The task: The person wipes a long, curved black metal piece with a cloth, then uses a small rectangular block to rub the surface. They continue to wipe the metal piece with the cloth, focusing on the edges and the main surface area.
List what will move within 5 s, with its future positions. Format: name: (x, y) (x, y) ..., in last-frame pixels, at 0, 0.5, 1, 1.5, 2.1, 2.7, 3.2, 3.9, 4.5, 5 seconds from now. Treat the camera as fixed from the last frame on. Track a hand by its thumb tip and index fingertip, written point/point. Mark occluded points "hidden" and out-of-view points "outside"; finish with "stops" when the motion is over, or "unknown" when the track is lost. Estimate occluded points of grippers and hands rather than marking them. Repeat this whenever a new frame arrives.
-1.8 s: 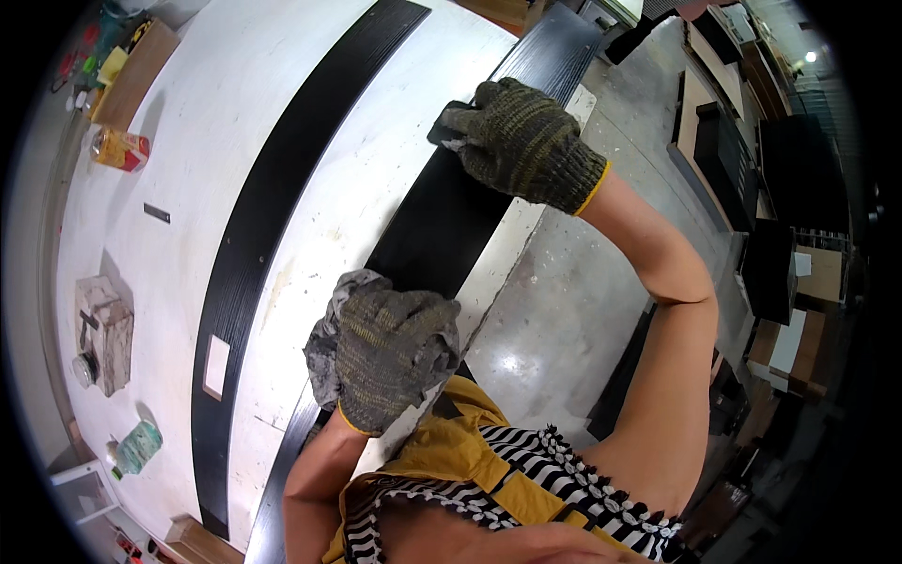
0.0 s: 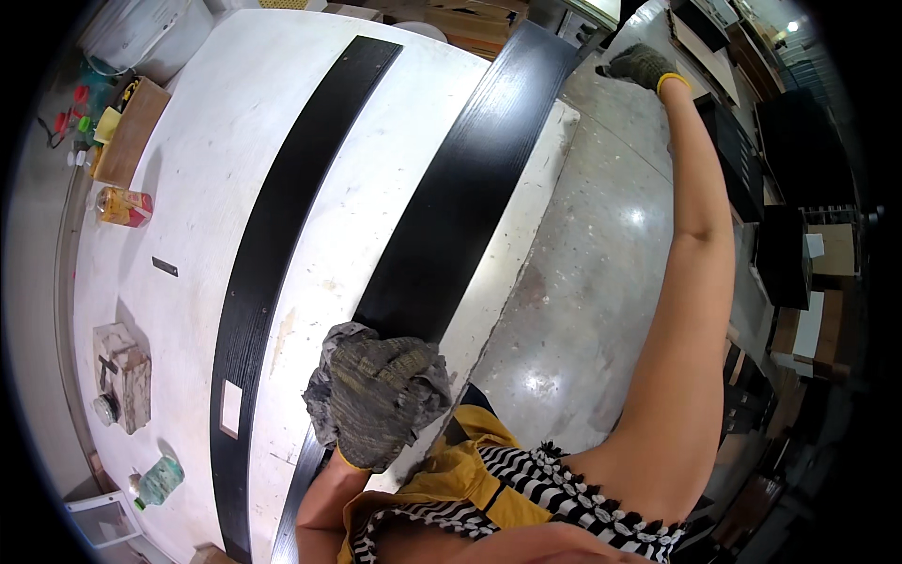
crumpled grey cloth: (375, 386) (383, 392) (388, 396) (391, 451) (321, 505) (326, 505) outside outside outside outside
small dark rectangular sanding block: (606, 70) (535, 125) (512, 174) (482, 236) (518, 163) (436, 332) (401, 428) (364, 510) (353, 523) (347, 526)
left hand: (427, 387)/(428, 354) (415, 385)/(419, 352) (401, 381)/(415, 350) (381, 438)/(379, 402) (280, 513)/(262, 501) (282, 510)/(265, 499) outside outside outside outside
right hand: (598, 56)/(607, 56) (538, 141)/(543, 112) (562, 38)/(570, 37) (487, 256)/(499, 224) (523, 177)/(527, 152) (450, 345)/(444, 321) (415, 439)/(407, 430) (382, 512)/(367, 513) (376, 521)/(344, 530) (373, 525)/(339, 529)

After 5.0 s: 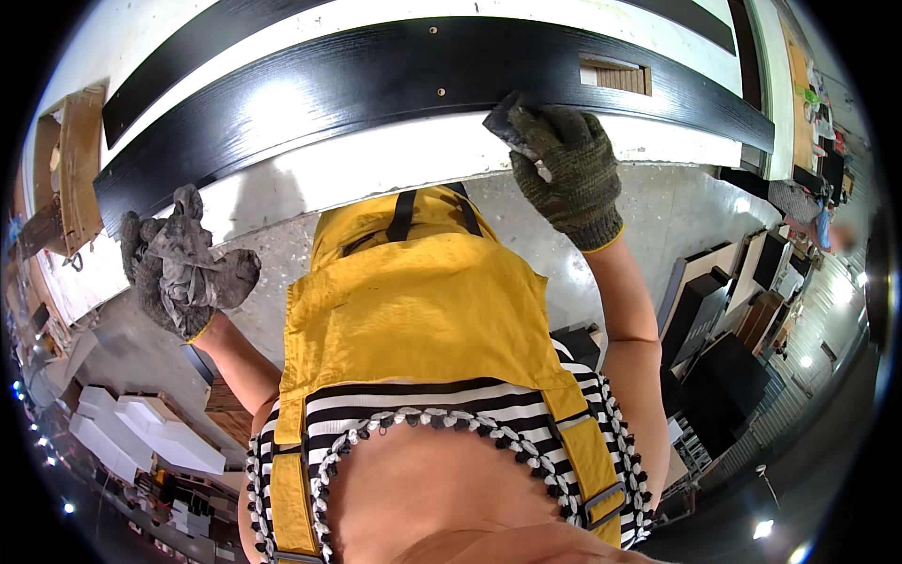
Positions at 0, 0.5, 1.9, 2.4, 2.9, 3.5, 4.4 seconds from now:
crumpled grey cloth: (193, 262) (202, 258) (216, 270) (226, 271) (219, 278) (230, 292) (224, 294)
small dark rectangular sanding block: (512, 121) (417, 126) (440, 123) (436, 126) (445, 122) (268, 157) (331, 136)
left hand: (147, 263)/(134, 221) (164, 247)/(146, 219) (183, 264)/(171, 232) (187, 265)/(175, 233) (199, 263)/(179, 238) (198, 287)/(187, 256) (195, 286)/(180, 261)
right hand: (531, 153)/(521, 111) (441, 158)/(418, 127) (473, 149)/(436, 120) (467, 148)/(431, 119) (480, 147)/(444, 120) (301, 164)/(262, 158) (375, 146)/(322, 134)

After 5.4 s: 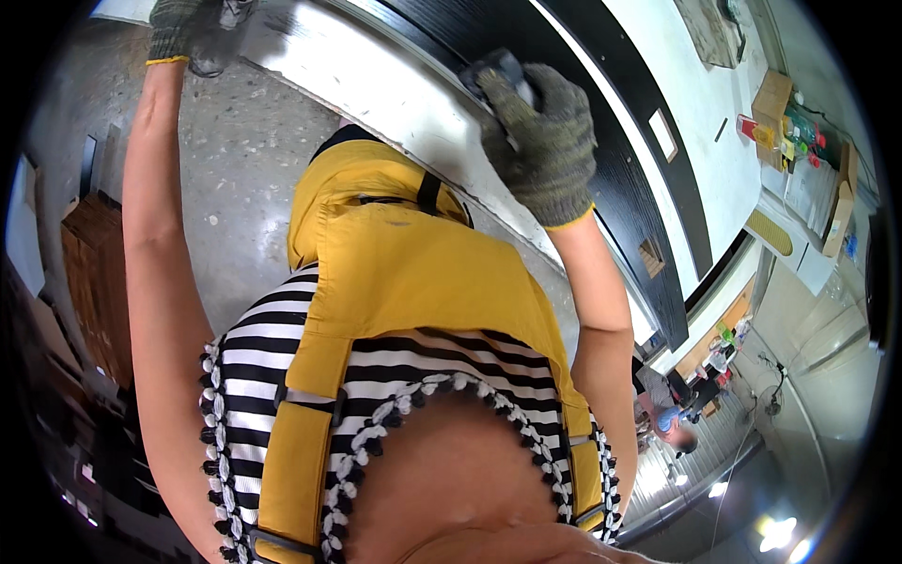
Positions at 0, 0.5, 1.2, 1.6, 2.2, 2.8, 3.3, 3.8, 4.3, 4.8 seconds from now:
crumpled grey cloth: (223, 31) (217, 46) (203, 41) (199, 55) (206, 63) (517, 75) (389, 1) outside outside (508, 28)
small dark rectangular sanding block: (495, 79) (519, 107) outside outside (380, 2) (663, 131) (652, 140) (649, 133) (651, 144) (651, 136)
left hand: outside outside (173, 2)/outside (175, 26)/outside (163, 53)/(170, 34) (601, 159)/(632, 126) (431, 17)/outside outside outside (526, 97)/(571, 75)
right hand: (498, 113)/(488, 79) (519, 144)/(514, 105) (333, 1)/outside outside (383, 29)/outside (655, 140)/(679, 128) (646, 148)/(671, 142) (644, 141)/(667, 134) (644, 151)/(665, 143) (646, 149)/(669, 141)

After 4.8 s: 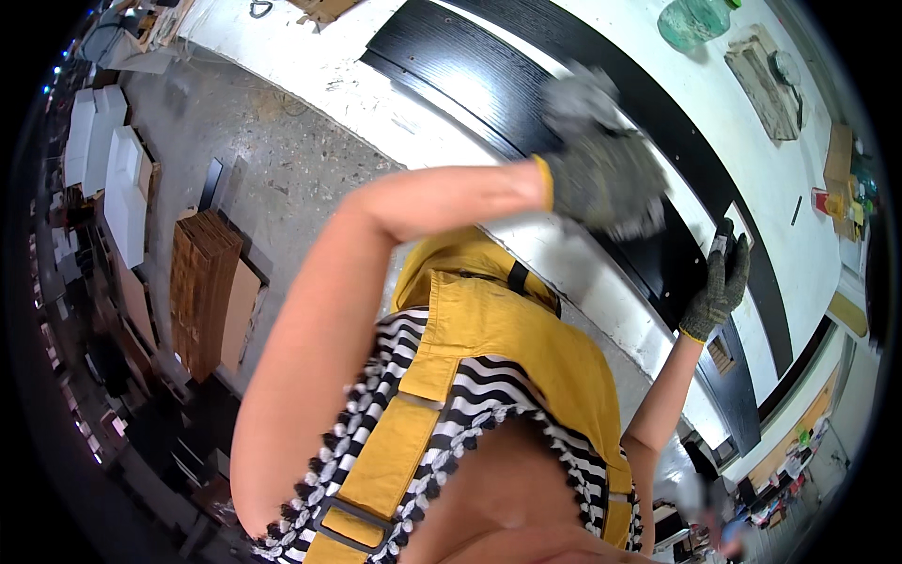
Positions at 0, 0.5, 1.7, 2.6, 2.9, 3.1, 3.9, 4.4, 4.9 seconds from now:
crumpled grey cloth: (595, 138) (386, 26) (392, 67) (402, 72) (406, 72) (400, 69) (401, 69) (397, 67) (403, 74)
small dark rectangular sanding block: (723, 234) (722, 236) (489, 19) (498, 15) (493, 25) (489, 22) (511, 33) (496, 30) (717, 267)
left hand: (611, 204)/(649, 181) outside (429, 84)/(440, 57) (440, 98)/(447, 64) (443, 99)/(454, 75) (440, 92)/(450, 69) (441, 94)/(450, 71) (430, 90)/(441, 61) (425, 85)/(431, 47)
right hand: (717, 247)/(740, 237) (716, 250)/(738, 241) (492, 25)/(498, 6) (512, 32)/outside (513, 45)/(498, 10) (507, 38)/(493, 7) (523, 49)/(516, 17) (513, 47)/(504, 16) (710, 285)/(726, 269)

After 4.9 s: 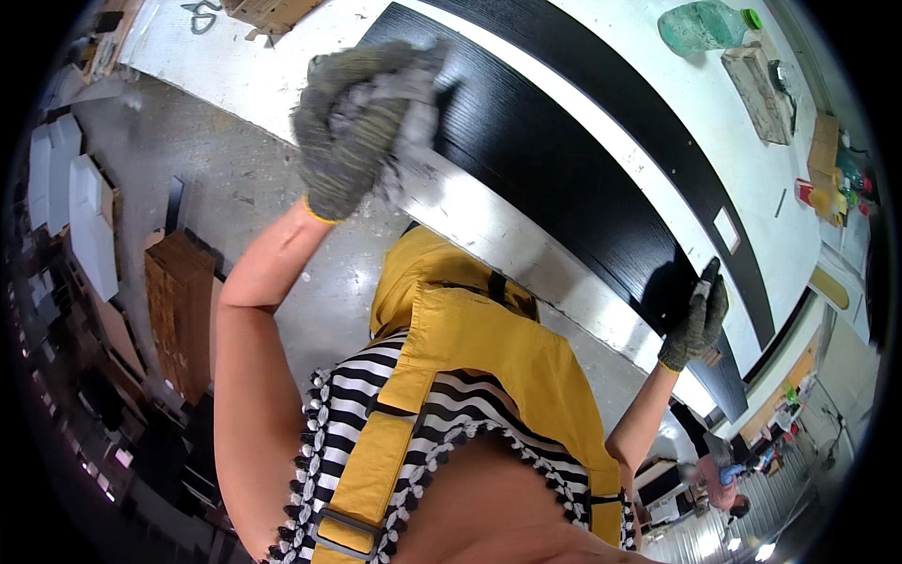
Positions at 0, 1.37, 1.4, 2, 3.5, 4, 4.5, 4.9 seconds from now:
crumpled grey cloth: (392, 116) (531, 128) (475, 99) (390, 70) (370, 87) (373, 80) (359, 88) (372, 75)
small dark rectangular sanding block: (708, 275) (702, 277) (703, 277) (617, 149) (519, 76) (586, 124) (547, 101) outside
left hand: (421, 132)/(423, 76) (568, 183)/(597, 135) (530, 145)/(550, 95) (384, 60)/(369, 27) (372, 82)/(341, 56) (370, 82)/(342, 55) (363, 76)/(335, 56) (376, 78)/(332, 51)
right hand: (700, 294)/(715, 276) (696, 296)/(712, 275) (697, 297)/(713, 277) (641, 184)/(628, 136) (531, 93)/(510, 54) (610, 133)/(583, 90) (576, 134)/(557, 91) (406, 2)/outside

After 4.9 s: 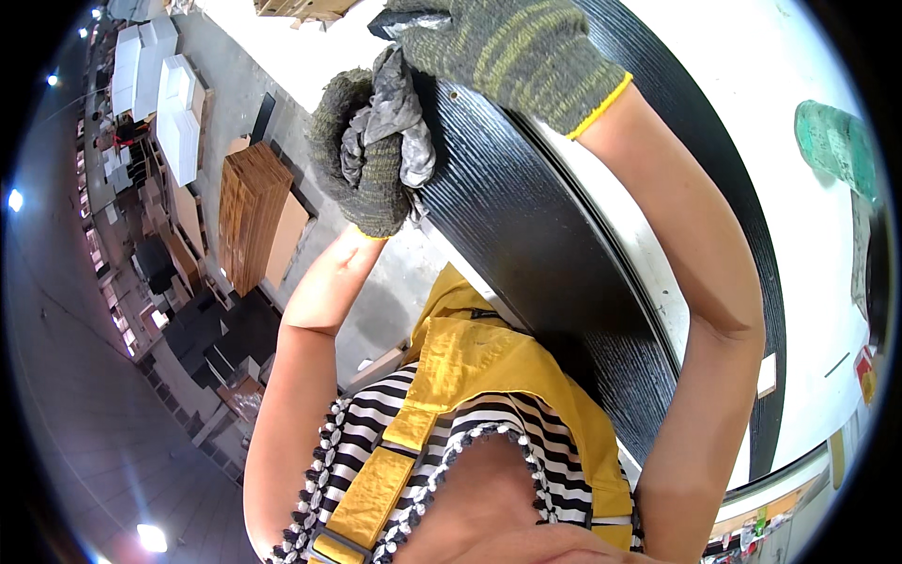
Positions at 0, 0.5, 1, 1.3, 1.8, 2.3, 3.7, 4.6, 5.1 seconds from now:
crumpled grey cloth: (393, 120) (383, 122) (373, 126) (370, 111) (381, 117) (390, 129) (369, 122) (605, 324) (466, 100)
small dark rectangular sanding block: (403, 21) (555, 154) (641, 276) (664, 338) (611, 253) (590, 217) (653, 327) (721, 384) (707, 375)
left hand: (396, 126)/(350, 86) (386, 122)/(355, 87) (374, 115)/(348, 85) (355, 112)/(336, 77) (377, 115)/(351, 87) (393, 121)/(354, 90) (373, 113)/(332, 79) (565, 314)/(614, 256) (471, 105)/(500, 56)
right hand: (424, 38)/(433, 21) (560, 185)/(549, 130) (643, 313)/(649, 268) (675, 375)/(678, 339) (625, 284)/(625, 237) (611, 239)/(579, 192) (661, 352)/(655, 311) (706, 403)/(730, 382) (689, 393)/(722, 380)

